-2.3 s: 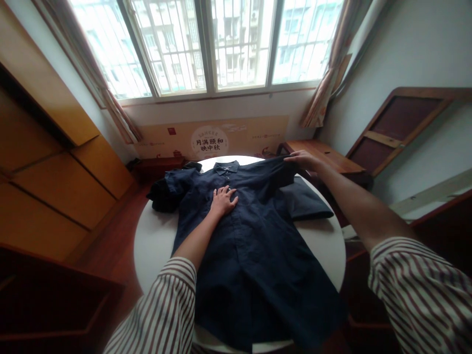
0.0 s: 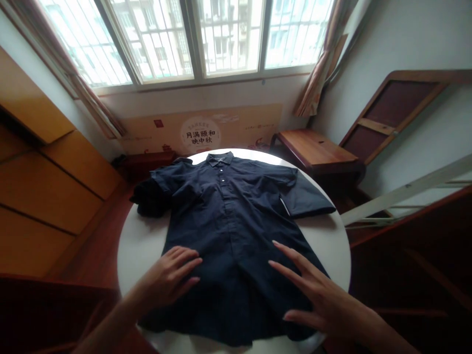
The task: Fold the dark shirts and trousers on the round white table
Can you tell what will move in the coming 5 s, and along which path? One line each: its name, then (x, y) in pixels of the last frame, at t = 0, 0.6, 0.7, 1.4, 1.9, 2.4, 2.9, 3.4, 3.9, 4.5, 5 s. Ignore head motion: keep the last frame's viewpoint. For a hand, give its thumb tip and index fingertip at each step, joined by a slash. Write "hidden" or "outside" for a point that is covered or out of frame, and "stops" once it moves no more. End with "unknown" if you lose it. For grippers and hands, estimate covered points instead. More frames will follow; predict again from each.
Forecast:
navy short-sleeved button-up shirt: (230, 224) (231, 231) (233, 232) (235, 236) stops
left hand: (197, 276)/(205, 261) (146, 311)/(168, 293) (147, 313)/(169, 295) (189, 320)/(202, 304) outside/(208, 341) (226, 340)/(234, 330) (226, 342)/(234, 333) (241, 353)/(240, 339) (237, 346)/(243, 337) (230, 330)/(232, 316) (221, 304)/(226, 294)
right hand: (287, 304)/(270, 261) (337, 301)/(308, 285) (341, 306)/(308, 288) (348, 294)/(326, 290) (308, 322)/(280, 303) (306, 334)/(268, 316) (304, 315)/(272, 306) (300, 334)/(272, 320) (309, 311)/(277, 301) (306, 305)/(285, 302) (296, 345)/(279, 346)

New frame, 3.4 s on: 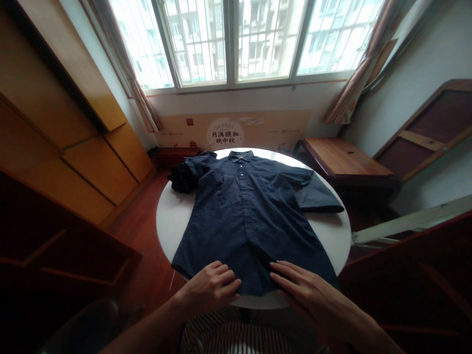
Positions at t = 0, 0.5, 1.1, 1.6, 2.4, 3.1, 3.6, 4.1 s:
left hand: (240, 293)/(240, 285) (237, 289)/(243, 284) (234, 273)/(237, 267) (229, 260)/(233, 255) (196, 164)/(192, 166) unknown
right hand: (289, 290)/(268, 276) (299, 275)/(273, 263) (297, 269)/(280, 266) (283, 293)/(270, 292) (204, 250)/(198, 228) (205, 284)/(193, 258) (200, 275)/(200, 272) (202, 273)/(199, 270)

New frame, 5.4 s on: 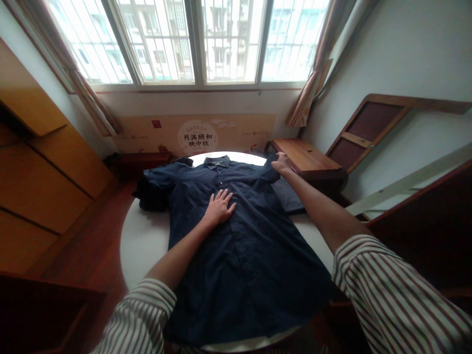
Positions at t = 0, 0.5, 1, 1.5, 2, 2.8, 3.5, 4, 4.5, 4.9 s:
right hand: (262, 158)/(265, 155) (252, 169)/(257, 169) (256, 161)/(257, 160) (229, 182)/(229, 174) (220, 225)/(217, 210) (212, 245)/(210, 226) (211, 246)/(210, 226) (212, 246)/(210, 227) (211, 252)/(207, 230) (231, 285)/(228, 269)

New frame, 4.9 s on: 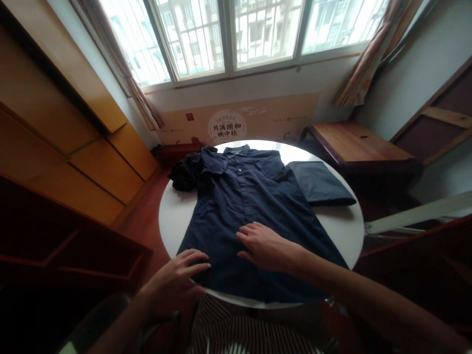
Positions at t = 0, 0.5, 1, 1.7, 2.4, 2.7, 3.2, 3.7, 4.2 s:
left hand: (204, 288)/(211, 268) (196, 273)/(210, 265) (181, 261)/(193, 254) (179, 261)/(173, 268) (196, 183)/(194, 180) (197, 188)/(195, 191) (209, 185)/(218, 181) (233, 185)/(241, 184) (237, 185)/(244, 184)
right hand: (240, 256)/(239, 243) (222, 277)/(225, 272) (226, 279)/(222, 276) (211, 201)/(211, 194) (194, 246)/(187, 228) (192, 313)/(172, 295) (213, 201)/(218, 186) (210, 250)/(211, 254) (245, 182)/(245, 175)

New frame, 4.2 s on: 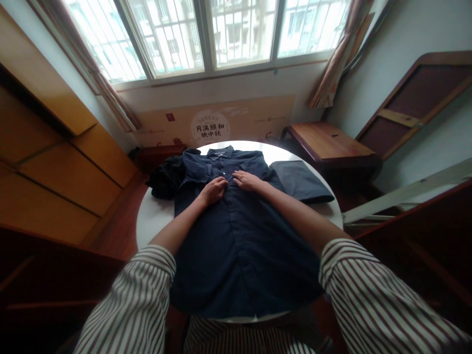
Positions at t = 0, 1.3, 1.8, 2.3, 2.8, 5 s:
navy short-sleeved button-up shirt: (232, 218) (234, 219) (235, 218) (237, 219) (234, 218) (243, 256)
left hand: (222, 189)/(230, 187) (228, 186)/(232, 183) (228, 186)/(232, 183) (202, 278)/(210, 257) (146, 293)/(165, 285) (160, 248)/(168, 242)
right hand: (230, 185)/(230, 178) (237, 199)/(235, 190) (248, 227)/(240, 215) (297, 311)/(274, 264) (337, 285)/(308, 276) unknown

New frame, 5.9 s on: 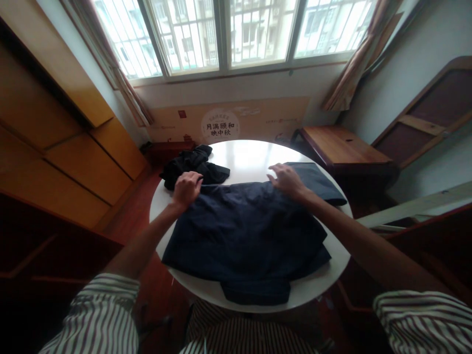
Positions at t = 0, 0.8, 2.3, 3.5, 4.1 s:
navy short-sleeved button-up shirt: (247, 231) (245, 231) (234, 203) (234, 205) (255, 205)
left hand: (204, 182)/(206, 179) (217, 197)/(217, 189) (182, 164)/(180, 156) (189, 197)/(182, 193) (274, 187)/(262, 166)
right hand: (266, 177)/(264, 173) (241, 195)/(244, 184) (274, 161)/(274, 157) (223, 225)/(222, 213) (274, 177)/(252, 182)

